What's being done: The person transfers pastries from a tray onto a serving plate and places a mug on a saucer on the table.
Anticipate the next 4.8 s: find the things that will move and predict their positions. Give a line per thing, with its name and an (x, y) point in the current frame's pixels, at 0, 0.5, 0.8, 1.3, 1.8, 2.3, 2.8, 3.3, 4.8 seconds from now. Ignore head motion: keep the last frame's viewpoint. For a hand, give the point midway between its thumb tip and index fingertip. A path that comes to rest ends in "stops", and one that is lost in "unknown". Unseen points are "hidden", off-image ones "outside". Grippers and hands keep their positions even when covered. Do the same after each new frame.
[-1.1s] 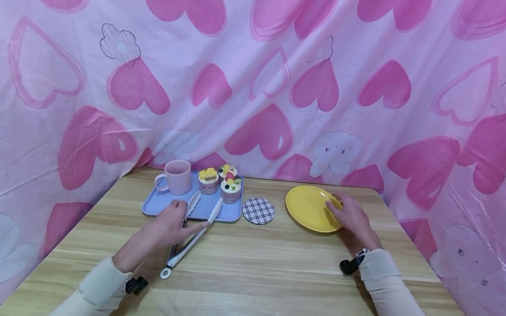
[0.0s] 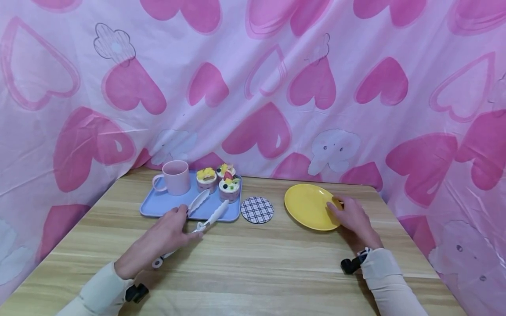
white-tipped metal tongs: (189, 226) (191, 221) (190, 220) (190, 213) (191, 209) (193, 208) (195, 207) (196, 204) (206, 201)
cupcake with strawberry and blueberry topping: (229, 189) (229, 189) (229, 189) (229, 189) (229, 189) (229, 189) (229, 189) (231, 188) (244, 185)
left hand: (194, 227) (198, 217) (197, 215) (195, 205) (195, 206) (197, 207) (199, 208) (198, 203) (211, 199)

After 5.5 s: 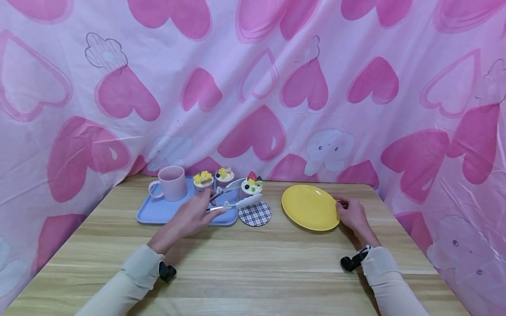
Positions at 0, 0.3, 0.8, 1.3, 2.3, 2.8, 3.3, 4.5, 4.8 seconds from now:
white-tipped metal tongs: (216, 204) (221, 203) (231, 203) (239, 202) (251, 201) (257, 200) (262, 198) (278, 199) (280, 199)
cupcake with strawberry and blueberry topping: (251, 189) (256, 189) (264, 189) (272, 189) (284, 189) (289, 189) (294, 188) (308, 191) (309, 191)
left hand: (221, 203) (225, 204) (235, 204) (243, 205) (256, 202) (262, 202) (267, 202) (283, 203) (285, 203)

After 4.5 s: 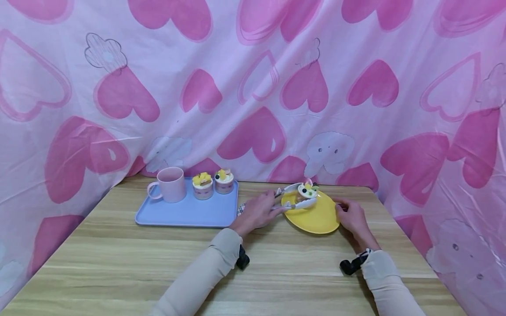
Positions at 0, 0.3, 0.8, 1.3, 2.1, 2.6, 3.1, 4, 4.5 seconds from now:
white-tipped metal tongs: (277, 201) (279, 201) (280, 202) (279, 203) (277, 201) (273, 202) (257, 197) (235, 197) (223, 201)
left hand: (282, 205) (284, 205) (284, 205) (285, 205) (282, 201) (279, 200) (264, 200) (241, 197) (227, 199)

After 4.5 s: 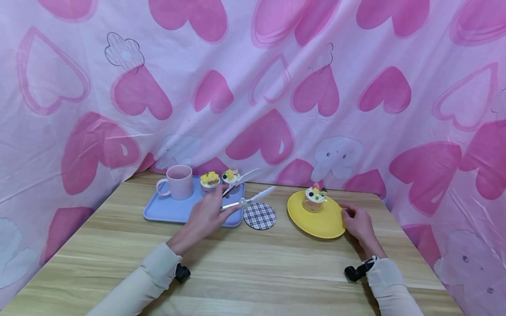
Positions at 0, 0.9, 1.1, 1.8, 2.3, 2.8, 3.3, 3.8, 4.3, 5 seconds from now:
white-tipped metal tongs: (230, 200) (205, 198) (200, 195) (189, 196) (188, 196) (187, 199) (185, 202) (186, 202) (186, 202) (186, 198)
left hand: (235, 198) (210, 197) (205, 195) (192, 196) (189, 197) (189, 199) (188, 204) (189, 205) (188, 203) (188, 199)

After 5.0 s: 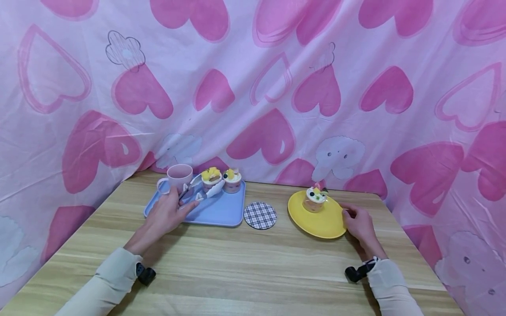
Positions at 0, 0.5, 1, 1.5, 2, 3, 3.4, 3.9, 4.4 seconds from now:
white-tipped metal tongs: (187, 197) (187, 195) (187, 193) (189, 193) (189, 191) (198, 189) (208, 192) (221, 197) (228, 199)
cupcake with yellow mango topping: (211, 179) (212, 176) (212, 174) (214, 174) (213, 173) (224, 172) (235, 176) (247, 183) (254, 186)
left hand: (188, 198) (190, 197) (190, 195) (192, 196) (190, 195) (201, 194) (212, 198) (225, 202) (233, 204)

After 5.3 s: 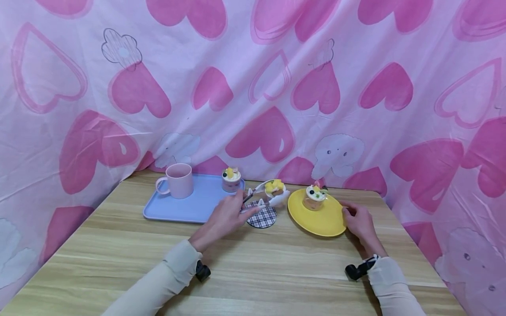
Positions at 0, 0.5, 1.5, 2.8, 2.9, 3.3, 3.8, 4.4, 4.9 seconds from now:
white-tipped metal tongs: (248, 202) (256, 202) (271, 202) (270, 205) (269, 205) (268, 205) (258, 201) (250, 193) (241, 194)
cupcake with yellow mango topping: (274, 190) (283, 191) (301, 194) (308, 195) stops
left hand: (253, 207) (262, 207) (274, 207) (275, 209) (275, 209) (273, 210) (264, 205) (256, 194) (247, 196)

